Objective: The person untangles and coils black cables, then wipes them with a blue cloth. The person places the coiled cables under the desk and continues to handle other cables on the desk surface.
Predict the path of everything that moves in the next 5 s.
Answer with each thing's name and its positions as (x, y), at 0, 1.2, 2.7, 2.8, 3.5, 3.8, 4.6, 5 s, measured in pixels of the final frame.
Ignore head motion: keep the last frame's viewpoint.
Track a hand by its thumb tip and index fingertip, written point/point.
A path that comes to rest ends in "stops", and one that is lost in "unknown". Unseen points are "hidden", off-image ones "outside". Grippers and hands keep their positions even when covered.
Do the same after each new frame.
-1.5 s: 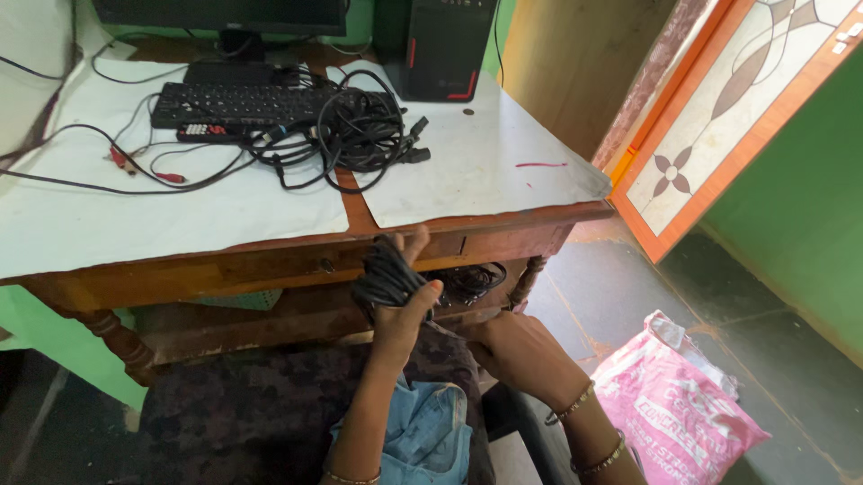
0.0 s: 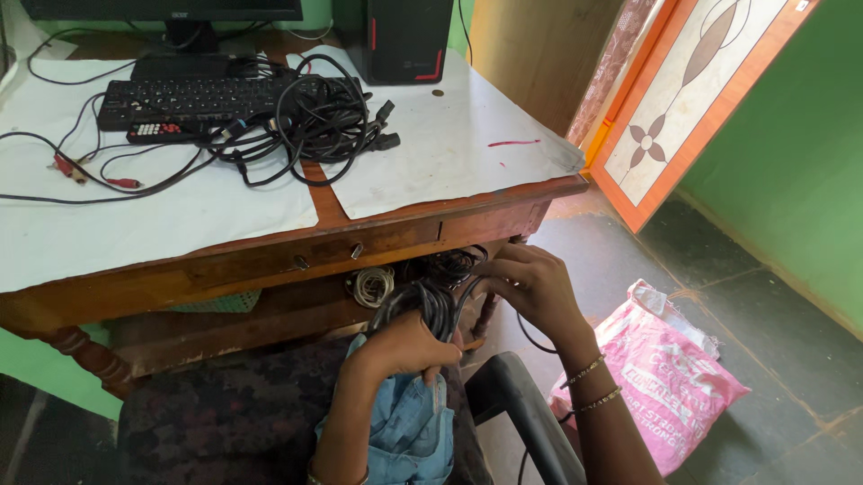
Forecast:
long black coiled cable: (421, 310) (427, 309) (336, 272) (336, 268) (393, 270) (407, 270) (424, 272) (415, 289)
left hand: (455, 355)/(459, 354) (409, 350)/(426, 342) (347, 275)/(315, 271) (355, 274)/(322, 272) (450, 292)/(389, 258) (462, 296)/(405, 254) (461, 325)/(440, 275) (440, 320)/(411, 275)
right hand: (484, 284)/(479, 271) (452, 328)/(429, 297) (403, 354)/(393, 299) (409, 353)/(393, 309) (436, 331)/(436, 320) (443, 330)/(451, 322) (472, 322)/(471, 310) (497, 302)/(495, 294)

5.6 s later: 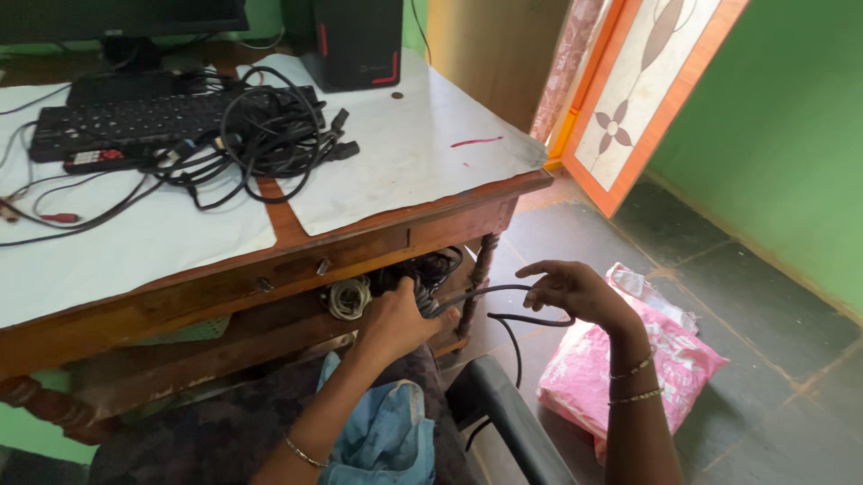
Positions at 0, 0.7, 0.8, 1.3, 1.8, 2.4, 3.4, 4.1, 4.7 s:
long black coiled cable: (409, 291) (421, 290) (419, 290) (408, 304) (418, 295) (444, 329) (478, 349) (484, 350) (495, 354)
left hand: (456, 317)/(410, 292) (450, 268)/(410, 256) (443, 265)/(406, 257) (420, 266)/(401, 287) (452, 298)/(408, 289) (440, 303)/(434, 317) (466, 304)/(471, 325) (474, 302)/(479, 327) (482, 312)/(486, 330)
right hand: (536, 296)/(518, 277) (516, 283)/(490, 287) (509, 286)/(497, 286) (520, 283)/(523, 285) (539, 265)/(533, 249) (521, 251)/(546, 205) (535, 280)/(534, 269) (578, 245)/(579, 245) (638, 219)/(646, 210)

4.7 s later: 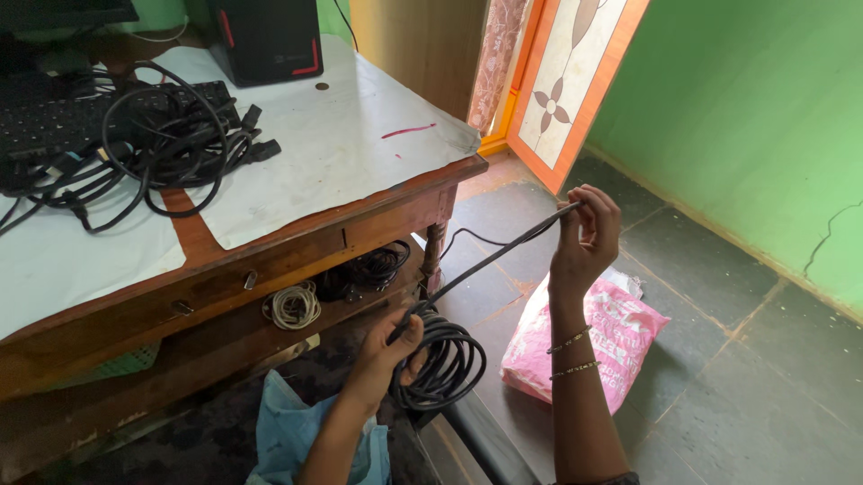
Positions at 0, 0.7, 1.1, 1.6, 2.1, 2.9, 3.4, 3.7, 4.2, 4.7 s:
long black coiled cable: (437, 360) (442, 368) (424, 358) (415, 356) (403, 350) (310, 316) (190, 332) (127, 352) (199, 319) (315, 363)
left hand: (418, 318)/(427, 335) (425, 325)/(434, 343) (386, 304)/(408, 337) (365, 297)/(403, 326) (338, 294)/(387, 321) (223, 311)/(262, 323) (103, 372)/(160, 365) (65, 391)/(89, 374) (270, 314)/(206, 315) (321, 337)/(325, 356)
right hand: (568, 203)/(574, 193) (581, 213)/(573, 201) (522, 237)/(511, 235) (492, 279)/(494, 268) (401, 284)/(391, 246) (372, 318)/(364, 300) (349, 351)/(343, 333) (348, 367)/(330, 344) (341, 376)/(335, 359) (350, 358)/(365, 331)

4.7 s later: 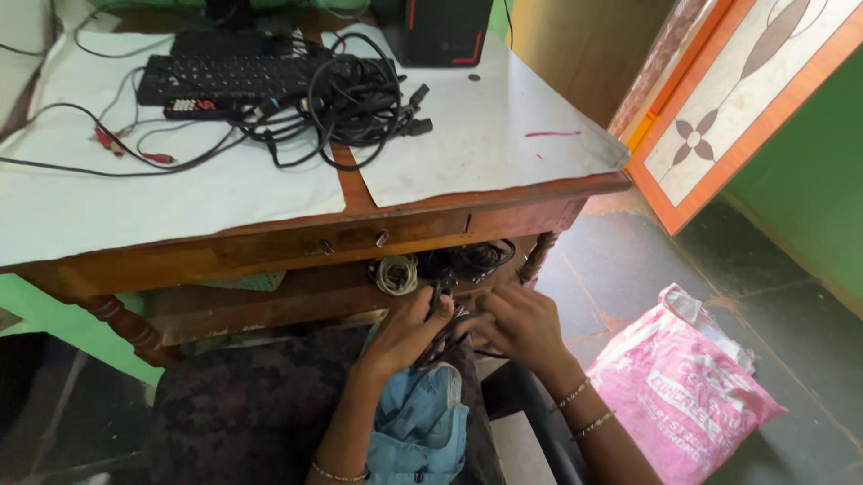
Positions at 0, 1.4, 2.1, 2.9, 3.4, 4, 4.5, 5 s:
long black coiled cable: (434, 321) (453, 304) (475, 352) (438, 299) (378, 273) (339, 262) (360, 274) (428, 306)
left hand: (449, 299)/(438, 319) (477, 300)/(446, 312) (459, 286)/(464, 324) (381, 252)/(417, 270) (313, 264)/(350, 265) (386, 276)/(339, 254) (392, 284)/(367, 275) (434, 314)/(425, 299)
right hand: (466, 326)/(485, 306) (584, 245)/(585, 231) (588, 247)/(601, 237) (518, 273)/(513, 273) (452, 333)/(444, 283) (406, 373)/(413, 354) (398, 339)/(401, 314) (481, 283)/(462, 262)

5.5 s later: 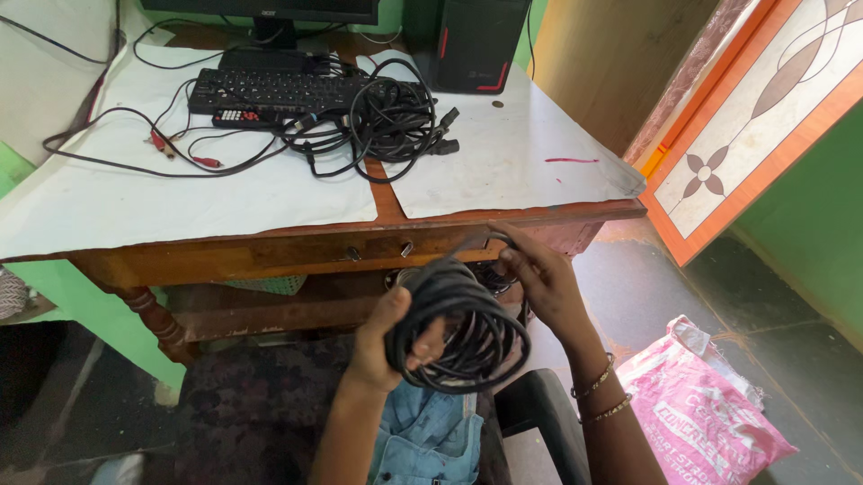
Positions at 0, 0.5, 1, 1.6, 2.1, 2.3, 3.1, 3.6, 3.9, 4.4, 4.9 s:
long black coiled cable: (456, 330) (405, 301) (444, 312) (458, 312) (467, 307) (467, 307) (464, 308) (458, 302) (451, 298) (430, 280) (422, 287)
left hand: (406, 288)/(454, 302) (338, 271)/(390, 274) (381, 274)/(428, 287) (402, 279)/(441, 288) (422, 281)/(442, 290) (441, 288)/(448, 291) (458, 291)/(440, 257) (449, 290)/(434, 253) (443, 289)/(424, 254) (421, 280)/(395, 252) (416, 276)/(381, 246)
right hand: (503, 254)/(495, 225) (481, 273)/(486, 279) (497, 250)/(481, 265) (486, 276)/(468, 273) (489, 271)/(477, 268) (494, 271)/(480, 268) (491, 270)/(474, 254) (491, 263)/(470, 269) (493, 257)/(473, 254) (425, 326)/(411, 304) (471, 305)/(462, 305)

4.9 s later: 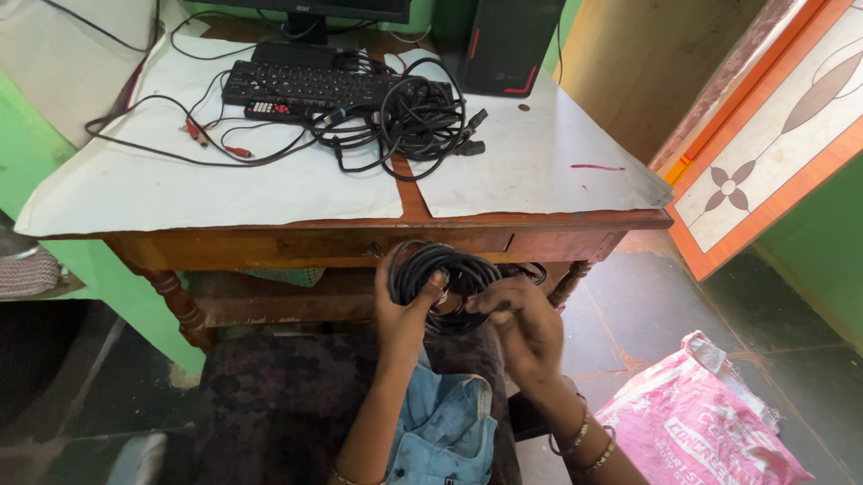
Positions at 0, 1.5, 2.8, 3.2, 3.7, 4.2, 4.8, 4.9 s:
long black coiled cable: (445, 286) (469, 306) (462, 301) (495, 334) (504, 351) (489, 340) (473, 322) (472, 321)
left hand: (438, 274)/(404, 243) (462, 300)/(445, 262) (465, 301)/(448, 253) (499, 336)/(496, 284) (508, 348)/(493, 278) (493, 326)/(469, 252) (478, 300)/(457, 266) (478, 302)/(459, 267)
right hand: (496, 306)/(487, 306) (562, 251)/(550, 260) (508, 279)/(499, 284) (533, 261)/(514, 271) (504, 278)/(517, 248) (502, 291)/(477, 284) (493, 327)/(486, 254) (493, 326)/(483, 257)

